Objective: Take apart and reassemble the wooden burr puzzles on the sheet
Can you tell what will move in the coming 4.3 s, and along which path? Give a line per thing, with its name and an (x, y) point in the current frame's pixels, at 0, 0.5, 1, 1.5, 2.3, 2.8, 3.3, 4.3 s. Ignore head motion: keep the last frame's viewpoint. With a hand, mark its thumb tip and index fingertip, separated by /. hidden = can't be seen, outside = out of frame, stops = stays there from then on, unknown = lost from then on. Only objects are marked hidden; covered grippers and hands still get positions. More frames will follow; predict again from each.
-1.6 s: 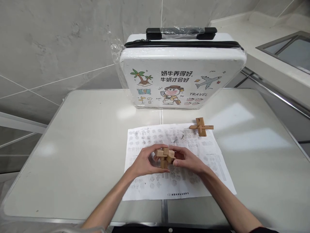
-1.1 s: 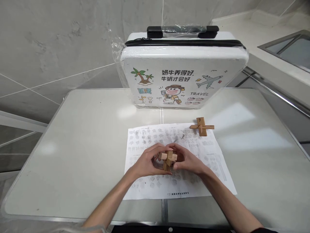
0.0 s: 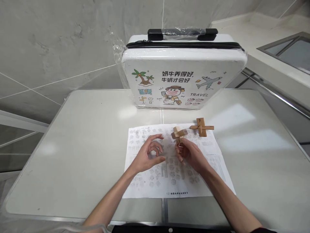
small blocky wooden burr puzzle: (179, 136) (185, 131) stops
left hand: (167, 159)/(164, 136) (166, 155)/(165, 142) (166, 154)/(167, 145) (164, 148)/(164, 151) stops
right hand: (181, 138)/(176, 147) (188, 132)/(185, 138) (183, 134)/(179, 140) (170, 146)/(171, 152) stops

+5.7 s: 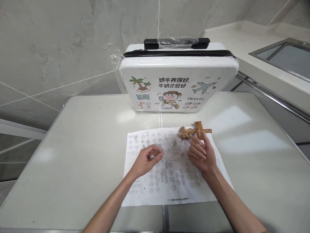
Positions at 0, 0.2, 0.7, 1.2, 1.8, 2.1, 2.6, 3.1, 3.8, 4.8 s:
notched wooden slat: (200, 130) (200, 130) (209, 129) (167, 154) (165, 155) (166, 156) (159, 159) (139, 135) (137, 136) (135, 139)
notched wooden slat: (200, 129) (200, 129) (208, 130) (167, 159) (161, 156) (161, 156) (165, 147) (168, 143) (163, 148) (163, 157)
wooden slat with a closed slot: (201, 131) (201, 131) (209, 130) (166, 164) (163, 159) (166, 160) (168, 149) (169, 147) (165, 152) (163, 158)
left hand: (164, 153)/(163, 157) (164, 153)/(163, 157) (164, 154)/(163, 157) (170, 190)/(167, 144) (171, 178)/(164, 144) (171, 180)/(166, 145) (165, 162)/(157, 158) (139, 137)/(141, 141) (137, 138)/(137, 142) (154, 148)/(156, 147)
right hand: (202, 131)/(202, 146) (201, 132)/(203, 141) (202, 133)/(195, 144) (167, 165)/(169, 173) (171, 155)/(176, 167) (171, 155)/(174, 165) (171, 153)/(174, 162) (174, 149)/(174, 157) (170, 155)/(173, 163) (171, 163)/(165, 155)

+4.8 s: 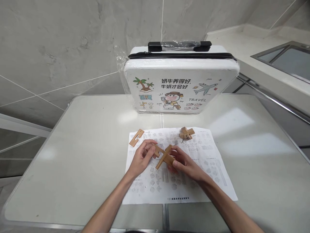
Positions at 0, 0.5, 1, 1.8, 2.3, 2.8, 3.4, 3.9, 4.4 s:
notched wooden slat: (164, 155) (164, 155) (164, 154) (165, 155) (165, 154) (165, 154) (160, 145) (163, 148) (163, 146)
wooden slat with a closed slot: (164, 157) (170, 160) (172, 159) (175, 162) (177, 160) (176, 160) (171, 154) stops
left hand: (155, 147)/(157, 146) (157, 148)/(159, 147) (156, 147)/(158, 146) (157, 147)/(158, 148) (158, 147)/(159, 148) (158, 146)/(159, 147) (156, 145)/(154, 146) (162, 153)/(163, 149) (162, 154)/(165, 150)
right hand: (171, 162)/(166, 154) (174, 162)/(172, 153) (174, 159)/(172, 153) (176, 158)/(173, 155) (178, 155)/(175, 155) (176, 155)/(174, 154) (172, 151)/(173, 146) (173, 149)/(173, 143) (172, 149)/(172, 144)

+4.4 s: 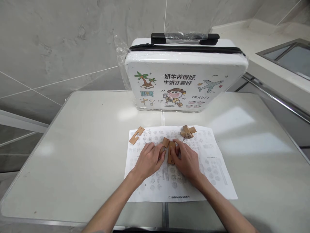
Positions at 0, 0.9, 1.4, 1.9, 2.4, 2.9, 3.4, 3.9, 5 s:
small blocky wooden burr puzzle: (188, 132) (188, 132) (188, 132) (188, 132) (188, 132) (172, 142) (165, 156) (165, 156) (163, 153)
notched wooden slat: (164, 144) (162, 143) (149, 134) (141, 134) stops
wooden slat with a closed slot: (171, 153) (164, 149) (155, 135) (150, 135) stops
left hand: (163, 152)/(165, 148) (164, 154)/(172, 144) (153, 146)/(161, 136) (150, 143)/(157, 134) (156, 148)/(163, 145) (164, 153)/(162, 139) (169, 170)/(167, 146) (174, 169)/(167, 147) (166, 165)/(162, 142)
right hand: (172, 147)/(173, 142) (172, 150)/(168, 145) (172, 150)/(168, 145) (175, 148)/(172, 144) (185, 139)/(187, 131) (180, 147)/(177, 148) (171, 160)/(166, 158) (169, 157)/(169, 155) (175, 158)/(165, 148)

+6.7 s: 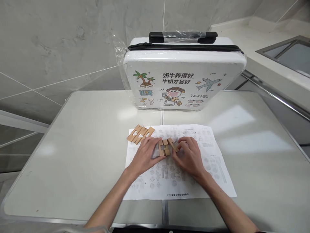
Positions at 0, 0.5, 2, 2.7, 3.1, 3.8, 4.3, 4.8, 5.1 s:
small blocky wooden burr puzzle: (166, 148) (161, 153) (135, 155) stops
left hand: (165, 157)/(164, 139) (167, 159)/(168, 142) (128, 140)/(123, 135) (123, 127)/(123, 131) (123, 128)/(123, 131) (124, 128)/(124, 131) (124, 128)/(124, 131) (142, 139)/(135, 132) (145, 140)/(138, 132)
right hand: (175, 149)/(178, 151) (167, 157)/(167, 153) (168, 152)/(166, 152) (170, 150)/(168, 152) stops

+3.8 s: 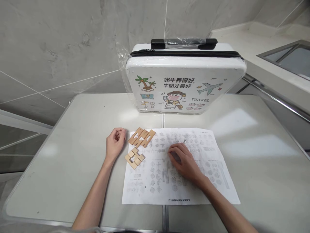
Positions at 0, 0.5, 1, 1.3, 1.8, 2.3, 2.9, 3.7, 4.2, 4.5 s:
notched wooden slat: (135, 135) (135, 135) (136, 134) (139, 131) (162, 137) (159, 141) stops
notched wooden slat: (141, 138) (141, 138) (141, 137) (142, 136) (165, 143) (165, 145) (172, 146) (173, 153) stops
wooden slat with a closed slot: (148, 138) (148, 138) (148, 138) (148, 138) (170, 148) (172, 150) (186, 140) (183, 144) (184, 145) (184, 148)
left hand: (125, 130)/(126, 133) (125, 131)/(126, 134) (143, 142)/(136, 134) (146, 143)/(140, 135) (168, 153)/(166, 139) (162, 152)/(162, 148) (170, 149)/(168, 155) (170, 154)/(176, 162) (168, 153)/(174, 162) (168, 153)/(171, 163)
right hand: (171, 154)/(168, 155) (171, 154)/(168, 156) (171, 153)/(169, 155) (171, 153)/(169, 155) (174, 151)/(173, 145) (168, 155)/(173, 142) (188, 146)/(187, 136) (192, 152)/(180, 140) (192, 156)/(181, 141) (190, 158)/(182, 141)

